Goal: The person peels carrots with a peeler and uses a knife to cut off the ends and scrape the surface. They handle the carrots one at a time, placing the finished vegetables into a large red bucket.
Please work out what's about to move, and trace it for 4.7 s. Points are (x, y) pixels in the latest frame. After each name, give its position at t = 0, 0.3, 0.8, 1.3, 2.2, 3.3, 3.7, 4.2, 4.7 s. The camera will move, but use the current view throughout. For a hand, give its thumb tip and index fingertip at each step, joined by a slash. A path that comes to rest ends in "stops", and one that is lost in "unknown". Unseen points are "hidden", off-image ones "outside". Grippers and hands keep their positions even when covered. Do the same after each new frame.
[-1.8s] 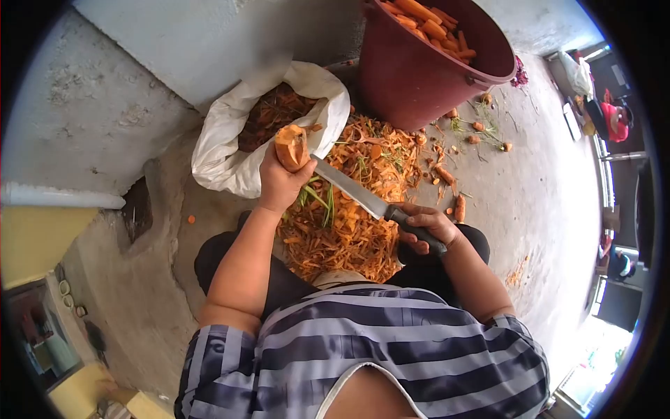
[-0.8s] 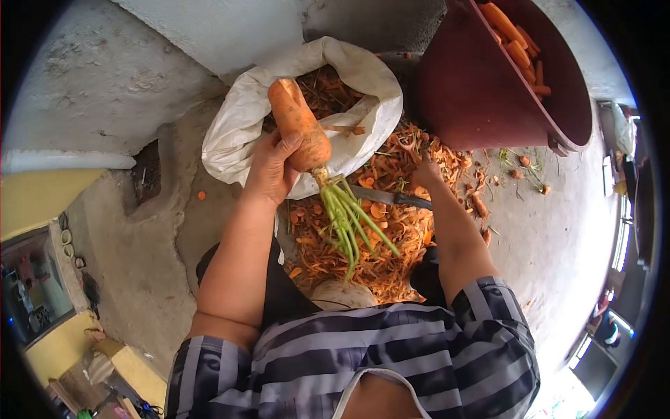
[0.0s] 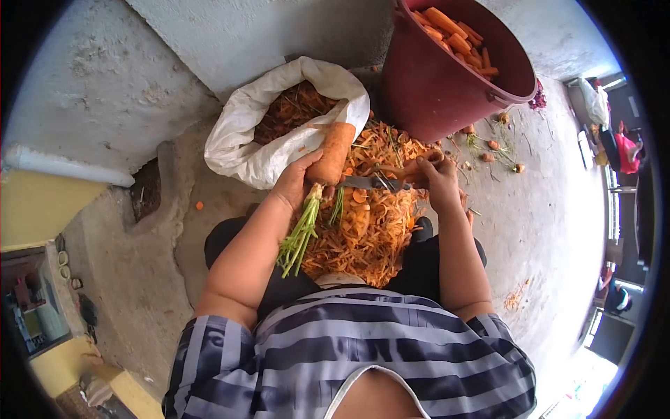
large carrot with green stems: (331, 156) (345, 177) (346, 180) (362, 183) (373, 181) (369, 175) stops
peach-colored Y-shaped peeler: (406, 170) (391, 174) (418, 140) (390, 157) (436, 139) (417, 143) (382, 175) (382, 176) (406, 155)
left hand: (319, 150)/(335, 157) (330, 164)/(348, 177) (333, 166)/(346, 176) (351, 173)/(362, 179) (365, 166)/(377, 178) (360, 161)/(377, 177) (365, 163)/(379, 171) stops
right hand: (421, 158)/(421, 156) (403, 151)/(401, 149) (426, 123)/(432, 128) (393, 142)/(398, 146) (442, 121)/(444, 126) (427, 125)/(429, 129) (386, 150)/(392, 155) (386, 152)/(391, 154) (414, 134)/(415, 138)

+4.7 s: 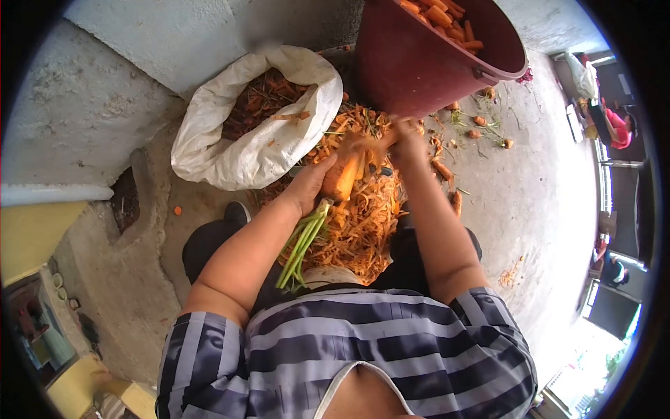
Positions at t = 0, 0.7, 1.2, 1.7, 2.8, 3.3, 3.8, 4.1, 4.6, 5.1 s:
large carrot with green stems: (344, 172) (328, 181) (327, 212) (325, 239) (307, 219) (306, 215) (309, 216) (313, 222) (314, 213) (320, 222)
peach-colored Y-shaped peeler: (381, 145) (366, 236) (340, 231) (338, 239) (308, 226) (323, 217) (388, 158) (308, 230) (329, 223) (383, 151)
left hand: (335, 155)/(350, 163) (319, 173)/(338, 167) (312, 206)/(337, 194) (304, 226)/(329, 221) (297, 203)/(318, 210) (295, 201)/(316, 208) (298, 205)/(317, 209) (301, 205)/(320, 211) (298, 200)/(317, 204) (304, 209)/(322, 214)
right hand: (390, 120)/(392, 124) (405, 182)/(408, 194) (357, 173)/(359, 183) (371, 184)/(374, 187) (309, 188)/(316, 188) (332, 168)/(336, 173) (407, 131)/(409, 136) (312, 190)/(318, 194) (338, 184)/(345, 190) (399, 122)/(401, 127)

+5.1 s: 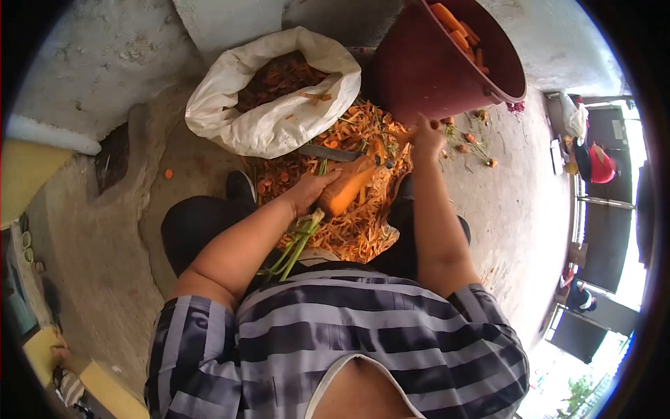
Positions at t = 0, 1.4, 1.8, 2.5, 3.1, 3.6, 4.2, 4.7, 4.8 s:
large carrot with green stems: (348, 185) (344, 172) (345, 170) (343, 173) (342, 164) (337, 154) (340, 152) (345, 164) (336, 150)
peach-colored Y-shaped peeler: (405, 137) (420, 135) (352, 175) (370, 145) (351, 176) (345, 165) (346, 162) (415, 125) (414, 131)
left hand: (338, 170)/(349, 179) (340, 156)/(349, 167) (339, 157)/(349, 166) (335, 158)/(346, 166) (337, 152)/(353, 159) (330, 141)/(344, 145) (328, 143)/(342, 149) (331, 151)/(345, 161) (322, 142)/(344, 155)
right hand: (423, 115)/(423, 120) (439, 114)/(438, 118) (366, 135)/(370, 142) (385, 114)/(389, 121) (361, 138)/(365, 148) (353, 122)/(354, 125) (356, 120)/(357, 124) (427, 104)/(426, 110) (431, 110)/(431, 115)

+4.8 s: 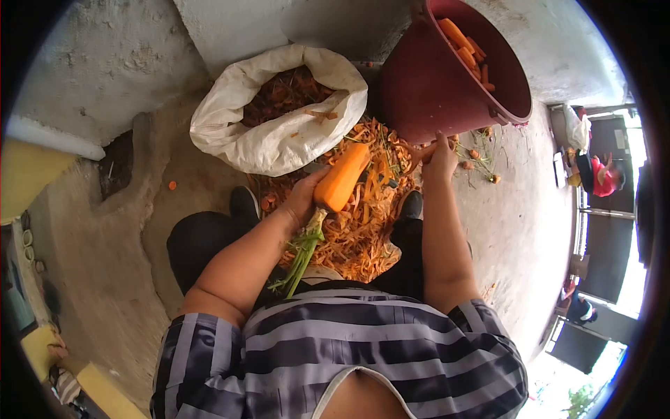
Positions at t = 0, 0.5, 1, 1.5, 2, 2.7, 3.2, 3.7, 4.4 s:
large carrot with green stems: (342, 177) (349, 185) (350, 181) (325, 150) (320, 149) (364, 164) (373, 167) (380, 162) (371, 170)
large knife with black handle: (344, 173) (344, 173) (344, 173) (344, 173) (347, 167) (376, 179) (419, 144) (409, 140) (396, 147)
peach-colored Y-shaped peeler: (420, 155) (417, 149) (414, 137) (401, 146) hidden hidden hidden hidden hidden
left hand: (328, 169)/(349, 182) (335, 171)/(351, 183) (342, 172)/(353, 175) (334, 166)/(328, 145) (337, 167)/(322, 142) (371, 186)/(365, 160) (369, 183)/(371, 160) (377, 175)/(378, 152) (372, 182)/(372, 162)
right hand: (438, 134)/(438, 139) (440, 126)/(439, 132) (434, 114)/(433, 121) (421, 129)/(414, 136) (368, 179)/(367, 167) (379, 187)/(380, 182) (402, 170)/(402, 153) (390, 173)/(404, 152) (379, 168)/(395, 163)

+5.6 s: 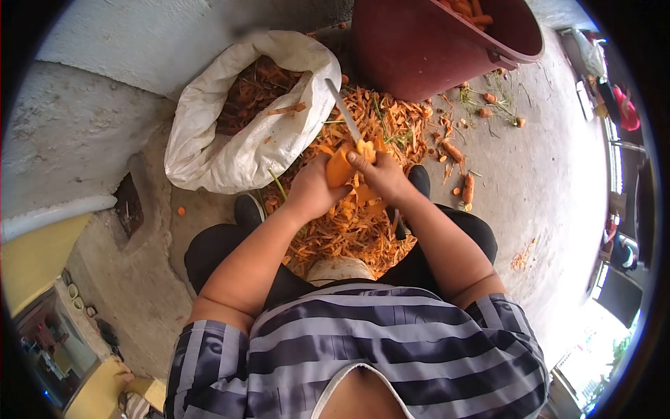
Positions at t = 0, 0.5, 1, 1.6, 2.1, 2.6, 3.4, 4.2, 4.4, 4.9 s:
large carrot with green stems: (341, 168) (342, 177) (343, 174) (343, 175) (347, 180) (340, 182) (336, 170) (336, 179) stops
large knife with black handle: (359, 142) (366, 138) (356, 140) (373, 137) (369, 132) (352, 144) (363, 138) (357, 154) (360, 153) (355, 147)
left hand: (346, 190)/(334, 166) (358, 189)/(343, 165) (352, 191)/(332, 169) (347, 179)/(352, 162) (355, 198)/(359, 161) (355, 190)/(351, 159) (327, 145)/(344, 146) (341, 157)/(343, 150) (343, 158)/(343, 149) (332, 147)/(347, 146)
right hand: (347, 160)/(361, 160) (349, 173)/(380, 153) (344, 169)/(378, 159) (358, 157)/(371, 142) (353, 182)/(374, 139) (348, 163)/(370, 162) (361, 158)/(376, 140) (352, 176)/(369, 160) (352, 175)/(367, 161) (356, 166)/(355, 154)

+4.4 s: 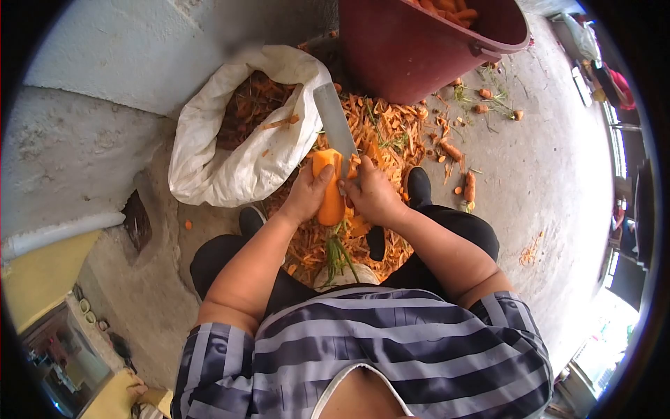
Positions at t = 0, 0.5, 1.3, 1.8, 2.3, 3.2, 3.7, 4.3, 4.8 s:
large carrot with green stems: (329, 186) (326, 185) (312, 171) (318, 179) (316, 179) (320, 184) (298, 169) (308, 177) (312, 179)
large knife with black handle: (349, 160) (341, 155) (342, 168) (338, 172) (336, 163) (343, 155) (365, 136) (331, 164) (324, 176)
left hand: (330, 167)/(332, 158) (317, 158)/(334, 155) (313, 154)/(309, 147) (325, 163)/(311, 160) (311, 154)/(318, 149) (303, 154)/(329, 160) (274, 143)/(294, 148) (299, 144)/(317, 145) (304, 146)/(315, 150)
right hand: (341, 182)/(357, 168) (342, 174)/(343, 162) (347, 185)/(357, 176) (350, 196)/(353, 181) (340, 173)/(346, 163) (334, 172)/(345, 164) (362, 149)/(366, 143) (327, 193)/(345, 166) (326, 201)/(342, 177)

